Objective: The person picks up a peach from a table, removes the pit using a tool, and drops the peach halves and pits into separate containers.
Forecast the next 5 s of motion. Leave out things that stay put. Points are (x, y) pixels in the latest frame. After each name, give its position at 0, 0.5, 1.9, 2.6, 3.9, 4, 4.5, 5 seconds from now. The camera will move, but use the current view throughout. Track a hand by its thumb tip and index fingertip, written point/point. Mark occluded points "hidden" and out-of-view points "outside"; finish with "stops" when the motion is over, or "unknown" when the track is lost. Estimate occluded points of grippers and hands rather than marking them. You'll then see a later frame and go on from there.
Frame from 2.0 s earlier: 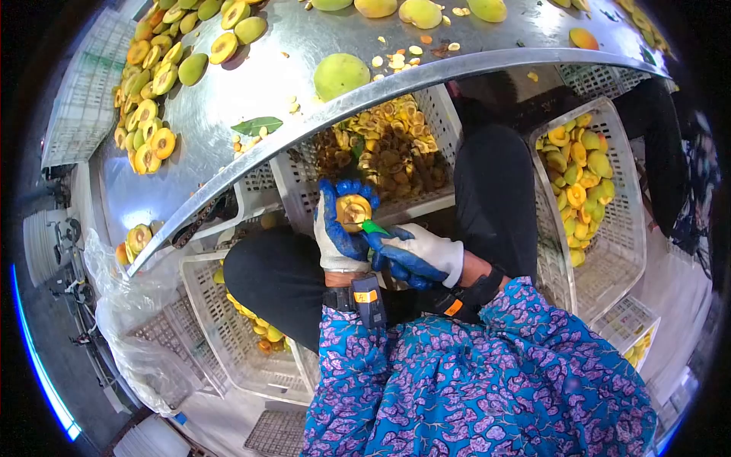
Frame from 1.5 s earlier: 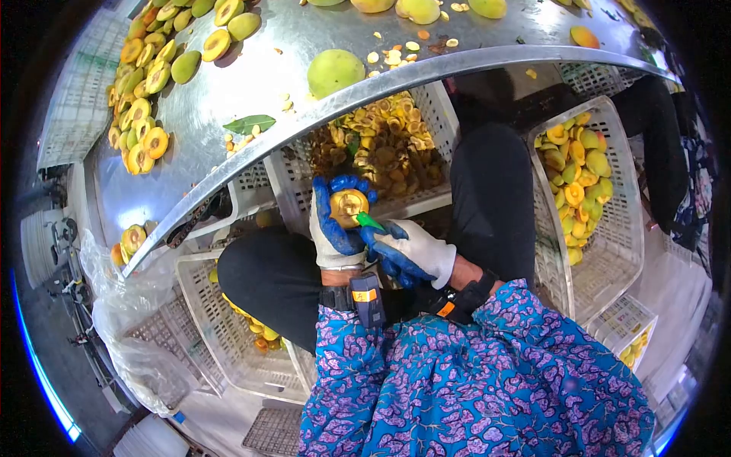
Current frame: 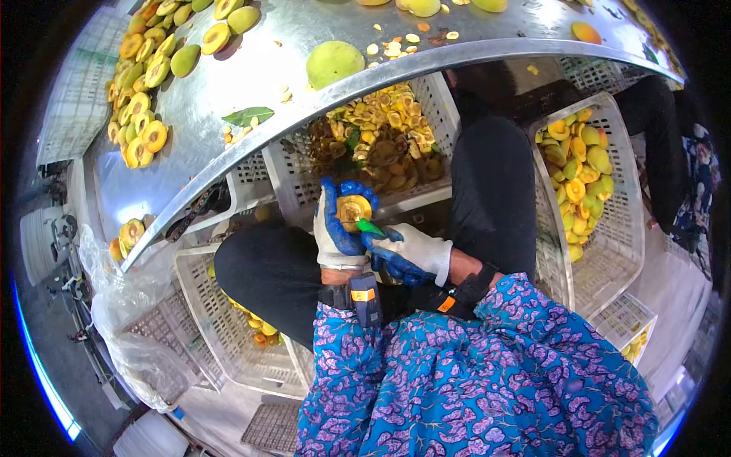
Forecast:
green-handled pitting tool: (368, 227) (370, 235) (372, 224) (367, 219) (386, 190) (392, 199) (398, 208) (391, 203)
peach half: (353, 211) (358, 217) (361, 208) (357, 204) (262, 221) (193, 280) hidden hidden
green peach half: (335, 65) (335, 65) (335, 65) (335, 65) (335, 65) (335, 65) (335, 65) (271, 60)
peach pit: (353, 213) (355, 220) hidden hidden (366, 166) (375, 182) hidden hidden
left hand: (321, 185)/(345, 188) (334, 185)/(360, 197) (337, 174)/(361, 190) (327, 169)/(356, 188) (212, 205)/(230, 185) (153, 276)/(161, 251) (256, 105)/(230, 102) (258, 48)/(269, 37)
right hand: (367, 242)/(372, 255) (374, 241)/(376, 270) (369, 241)/(371, 246) (377, 221)/(375, 249) (383, 209)/(395, 199) (395, 211)/(407, 208) (401, 224)/(412, 222) (394, 221)/(406, 215)

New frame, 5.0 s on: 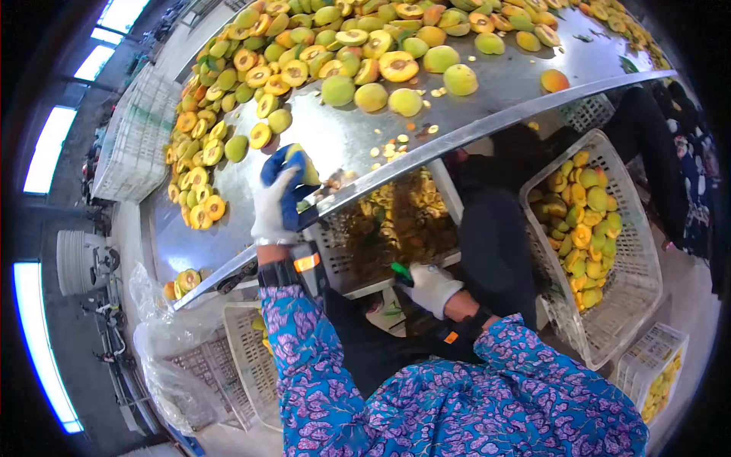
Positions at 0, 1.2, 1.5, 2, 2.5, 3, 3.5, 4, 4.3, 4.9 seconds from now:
green-handled pitting tool: (400, 271) (382, 283) (381, 286) (382, 290) (382, 289) (383, 294) (380, 292) (381, 293) (379, 295) (383, 278)
green peach half: (302, 167) (369, 268) (370, 272) (372, 277) (369, 279) (374, 280) (375, 275) (375, 274) (375, 273) (379, 260)
left hand: (291, 165)/(298, 151) (343, 257)/(361, 247) (345, 261)/(363, 254) (371, 268)/(374, 262) (354, 260)/(374, 260) (362, 261)/(376, 261) (360, 258)/(376, 258) (354, 255)/(380, 254) (358, 255)/(381, 255) (360, 240)/(384, 241)
right hand: (402, 285)/(413, 279) (384, 297)/(390, 290) (383, 304)/(390, 295) (381, 307)/(387, 306) (379, 303)/(387, 317) (378, 306)/(385, 317) (376, 305)/(380, 315) (387, 304)/(386, 318) (393, 322)/(384, 321) (393, 281)/(386, 294)

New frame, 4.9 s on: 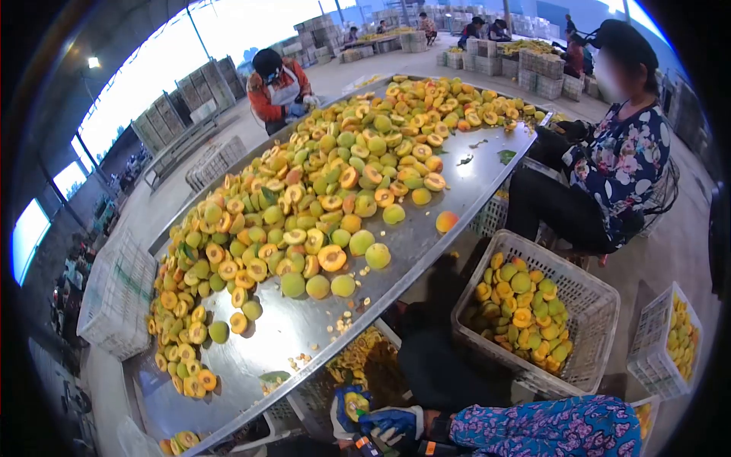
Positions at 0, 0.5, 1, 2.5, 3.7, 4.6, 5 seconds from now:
green-handled pitting tool: (361, 415) (361, 405) (361, 399) hidden (362, 415) (356, 406) (365, 417)
green peach half: (355, 406) (357, 395) (334, 406) hidden hidden hidden hidden
yellow-green peach half: (343, 286) (343, 286) (343, 286) (316, 291) (344, 412) (357, 421) (347, 417)
left hand: (336, 393)/(355, 390) (335, 385)/(347, 377) (313, 398)/(319, 392) (322, 308)/(314, 296) (323, 409)/(335, 396) (341, 410)/(353, 401) (321, 415)/(334, 401)
right hand: (370, 415)/(367, 425) (374, 408)/(366, 416) (358, 411)/(363, 409) (390, 423)/(393, 424) (365, 426)/(365, 417) (359, 417)/(363, 409) (368, 429)/(375, 422)

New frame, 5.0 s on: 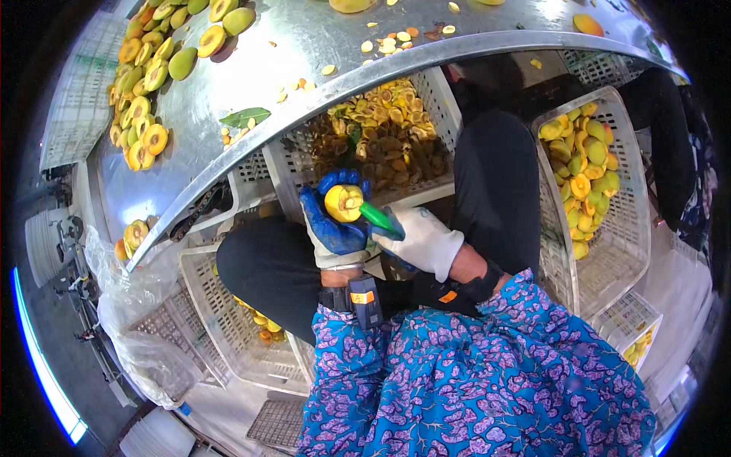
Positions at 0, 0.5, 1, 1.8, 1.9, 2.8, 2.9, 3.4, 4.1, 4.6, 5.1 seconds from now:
green-handled pitting tool: (375, 215) (369, 218) (366, 223) (364, 229) (365, 227) (364, 228) (363, 225) (365, 187) (392, 212) (373, 225) (386, 195)
yellow-green peach half: (344, 202) (348, 202) (345, 210) (349, 214) (345, 214) (351, 211) (349, 211) (346, 180) hidden hidden hidden
yellow peach half: (352, 3) (352, 3) (352, 3) (352, 3) (352, 3) (352, 3) (352, 3) (352, 3) (352, 3) outside (278, 180)
left hand: (306, 193)/(333, 174) (319, 188)/(331, 166) (316, 186)/(330, 170) (323, 178)/(351, 174) (314, 182)/(345, 171) (331, 171)/(364, 178) (328, 170)/(361, 174) (319, 157)/(340, 152) (166, 278)/(155, 271) (367, 7)/outside (236, 180)/(266, 134)
right hand: (375, 240)/(385, 226) (372, 239)/(380, 227) (370, 242)/(382, 233) (369, 242)/(380, 261) (369, 243)/(381, 260) (373, 235)/(373, 257) (378, 231)/(372, 258) (382, 194)/(372, 221) (388, 229)/(398, 230) (380, 238)/(387, 230) (383, 216)/(389, 206)

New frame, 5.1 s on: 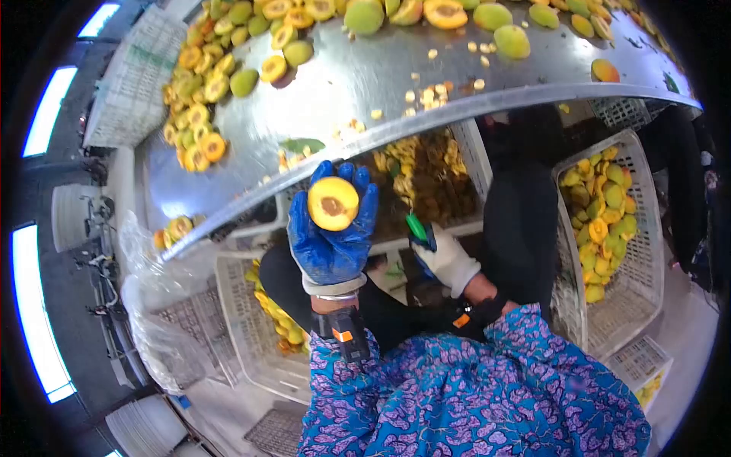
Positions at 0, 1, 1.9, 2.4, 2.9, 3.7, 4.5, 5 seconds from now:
green-handled pitting tool: (417, 227) (395, 249) (393, 254) (419, 232) (416, 245) (417, 226) (399, 250) (396, 249)
yellow peach half: (332, 203) (383, 231) (390, 238) (353, 231) hidden hidden hidden hidden
peach half: (273, 69) (273, 69) (273, 69) (273, 69) (273, 69) (321, 223) (384, 230) (390, 233)
left hand: (297, 198)/(324, 165) (355, 212)/(382, 212) (373, 207)/(400, 218) (319, 210)/(344, 202) (238, 134)/(227, 134) (296, 209)/(315, 193) (358, 206)/(383, 212) (370, 206)/(392, 218)
right hand: (412, 245)/(418, 237) (394, 268)/(400, 259) (414, 256)/(398, 278) (411, 240)/(421, 244) (411, 255)/(418, 253) (413, 242)/(414, 238) (398, 266)/(401, 259) (399, 255)/(402, 280)

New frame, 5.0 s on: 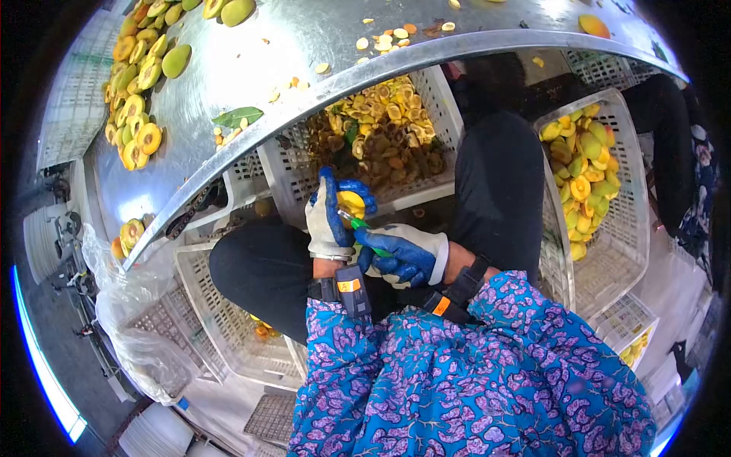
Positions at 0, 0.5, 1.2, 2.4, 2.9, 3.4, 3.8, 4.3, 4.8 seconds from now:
green-handled pitting tool: (359, 225) (364, 207) (390, 202) (378, 218) (374, 217) (368, 216) (363, 216) (361, 220) (364, 224)
peach half: (351, 206) (356, 181) (185, 290) hidden hidden hidden hidden hidden hidden
large orange peach half: outside outside outside outside (317, 171) (341, 193) (342, 198) (350, 203) (350, 212)
left hand: (324, 177)/(352, 188) (328, 153)/(355, 162) (165, 275)/(167, 268) outside (268, 167)/(310, 130) (304, 182)/(334, 165) (304, 187)/(333, 169) (319, 181)/(346, 177) (336, 179)/(355, 184)
right hand: (363, 231)/(370, 260) (377, 208)/(376, 229) (380, 214)/(390, 218) (388, 201)/(389, 200) (377, 219)/(383, 215) (367, 236)/(375, 223) (363, 235)/(366, 224) (364, 241)/(366, 232) (366, 231)/(369, 262)

